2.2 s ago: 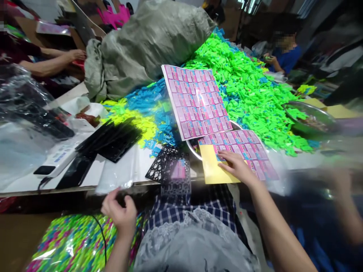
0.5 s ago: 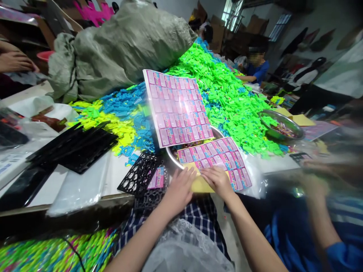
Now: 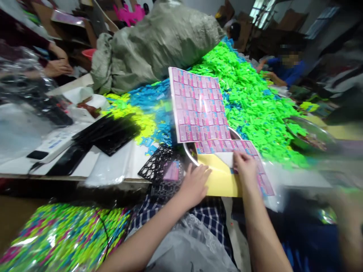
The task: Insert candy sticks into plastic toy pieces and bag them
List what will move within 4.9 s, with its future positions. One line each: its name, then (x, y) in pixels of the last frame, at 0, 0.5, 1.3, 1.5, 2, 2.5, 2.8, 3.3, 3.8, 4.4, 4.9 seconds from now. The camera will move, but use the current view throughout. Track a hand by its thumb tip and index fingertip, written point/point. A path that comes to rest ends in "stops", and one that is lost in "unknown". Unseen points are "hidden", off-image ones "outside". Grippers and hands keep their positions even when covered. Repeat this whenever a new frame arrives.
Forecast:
yellow backing sheet with pink stickers: (233, 168) (225, 168) (230, 172) stops
black plastic stencil plate: (158, 163) (158, 163) (157, 167) (160, 170) (168, 177) stops
pink label sticker: (226, 159) (192, 170) (122, 192) (132, 189) (150, 192) (163, 190) (163, 187) (166, 176) (167, 174) stops
left hand: (206, 186)/(212, 171) (212, 207)/(200, 178) (118, 191)/(112, 182) (119, 189)/(118, 179) (124, 178)/(139, 170) (150, 175)/(158, 173) (142, 179)/(147, 187) (159, 182)/(156, 189) (163, 179)/(159, 185) stops

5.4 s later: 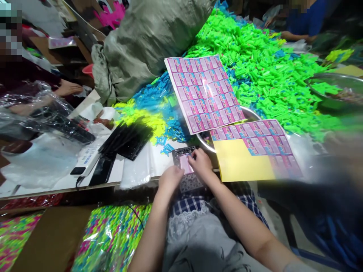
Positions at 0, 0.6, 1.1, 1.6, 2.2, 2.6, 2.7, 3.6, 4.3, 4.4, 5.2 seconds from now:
black plastic stencil plate: hidden hidden hidden (120, 137) (121, 139) (124, 138) (125, 138) (159, 144) (186, 170) (186, 170) (186, 165)
left hand: (185, 170)/(181, 177) (190, 167)/(189, 155) (187, 172)/(188, 159) (106, 150)/(108, 142) (103, 144)/(104, 142) (109, 142)/(110, 139) (111, 141)/(110, 138) (166, 177)/(162, 166) (171, 178)/(168, 170) (173, 178)/(171, 169) (202, 196)/(210, 193)
right hand: (190, 156)/(192, 158) (189, 156)/(192, 155) (189, 168)/(186, 157) (179, 175)/(178, 160) stops

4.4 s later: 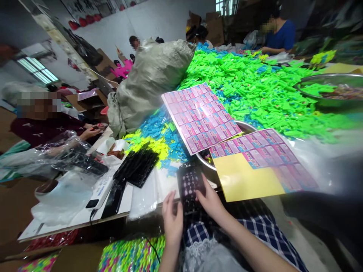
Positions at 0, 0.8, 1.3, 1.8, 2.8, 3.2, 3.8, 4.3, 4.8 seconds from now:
yellow backing sheet with pink stickers: (260, 164) (255, 160) (251, 158) (253, 161) (253, 158) (256, 164) stops
pink label sticker: hidden (255, 158) (254, 156) (254, 159) (262, 177) (267, 188) (208, 203) (187, 197) (180, 184)
left hand: (179, 203)/(176, 193) (208, 221)/(216, 216) (209, 215)/(216, 212) (223, 206)/(232, 200) (230, 183)/(226, 170) (246, 204)/(236, 184) (218, 213)/(202, 202) (182, 204)/(183, 206) (177, 192)/(179, 195)
right hand: (197, 189)/(201, 173) (254, 173)/(250, 162) (258, 169)/(251, 164) (256, 172)/(253, 166) unknown

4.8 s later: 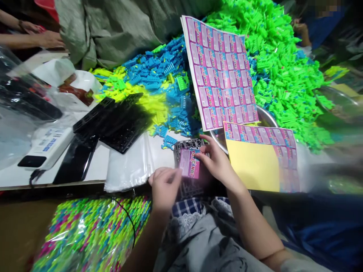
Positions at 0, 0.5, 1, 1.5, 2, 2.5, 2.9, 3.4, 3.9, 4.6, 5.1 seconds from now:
pink label sticker: (190, 164) (192, 160) (193, 160) (192, 159) (194, 159) (194, 157) (197, 157) (201, 158) (199, 158) (196, 157) (196, 157)
left hand: (181, 171)/(181, 174) (188, 166)/(185, 178) (188, 165)/(184, 176) (188, 165)/(185, 175) (190, 166)/(185, 174) (189, 166)/(185, 174) (189, 170)/(187, 173) (198, 164)/(199, 151) (197, 164)/(201, 151) (192, 196)/(196, 184) (190, 193)/(196, 181)
right hand: (198, 153)/(200, 136) (198, 151)/(199, 136) (198, 150)/(198, 135) (198, 150)/(199, 136) (200, 150)/(204, 133) (192, 165)/(195, 150) (192, 167)/(196, 149) (200, 167)/(201, 149) (197, 170)/(201, 151) (184, 172)/(192, 151) (189, 182)/(194, 160)

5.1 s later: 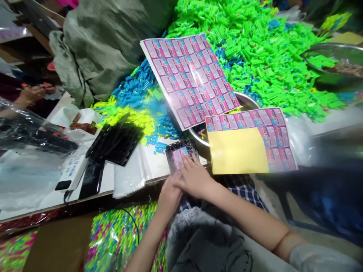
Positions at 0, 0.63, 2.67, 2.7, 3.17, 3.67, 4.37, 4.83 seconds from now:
yellow backing sheet with pink stickers: (250, 141) (250, 141) (236, 139) (236, 139) (243, 142) (231, 136) (243, 152) (241, 149)
pink label sticker: (213, 124) (213, 124) (213, 124) (213, 124) (213, 124) (213, 124) (205, 141) (198, 138)
right hand: (171, 180)/(179, 160) (175, 169)/(182, 152) (246, 130)/(244, 117) (246, 128)/(244, 115) (211, 146)/(209, 133) (217, 163)/(208, 149) (212, 159)/(205, 155) (207, 157)/(201, 155)

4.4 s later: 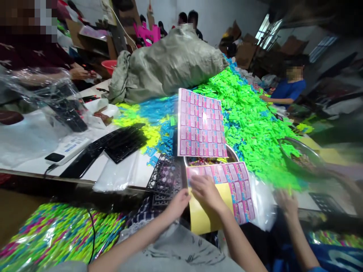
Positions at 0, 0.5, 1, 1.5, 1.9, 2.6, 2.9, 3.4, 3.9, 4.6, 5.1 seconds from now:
yellow backing sheet with pink stickers: (218, 195) (218, 191) (220, 188) (216, 184) (217, 186) (215, 183) (226, 186) stops
pink label sticker: (195, 173) (191, 169) (190, 168) (192, 164) (194, 163) (217, 135) (175, 166) (156, 175) (159, 171) (161, 169) (162, 169)
left hand: (191, 195)/(193, 196) (190, 190)/(192, 185) (192, 184)/(196, 179) (192, 184)/(194, 177) (192, 182)/(194, 178) (190, 164)/(186, 160) (162, 163)/(168, 173) (149, 175)/(156, 183) (160, 171)/(158, 181) (159, 168)/(159, 174) (160, 168)/(159, 173)
right hand: (193, 189)/(189, 184) (191, 186)/(187, 182) (194, 175)/(189, 177) (196, 177)/(192, 176) (199, 165)/(198, 165) (229, 140)/(226, 136) (192, 162)/(185, 159) (170, 167)/(167, 165) (171, 166)/(170, 160) (172, 162)/(172, 155) (172, 162)/(171, 157)

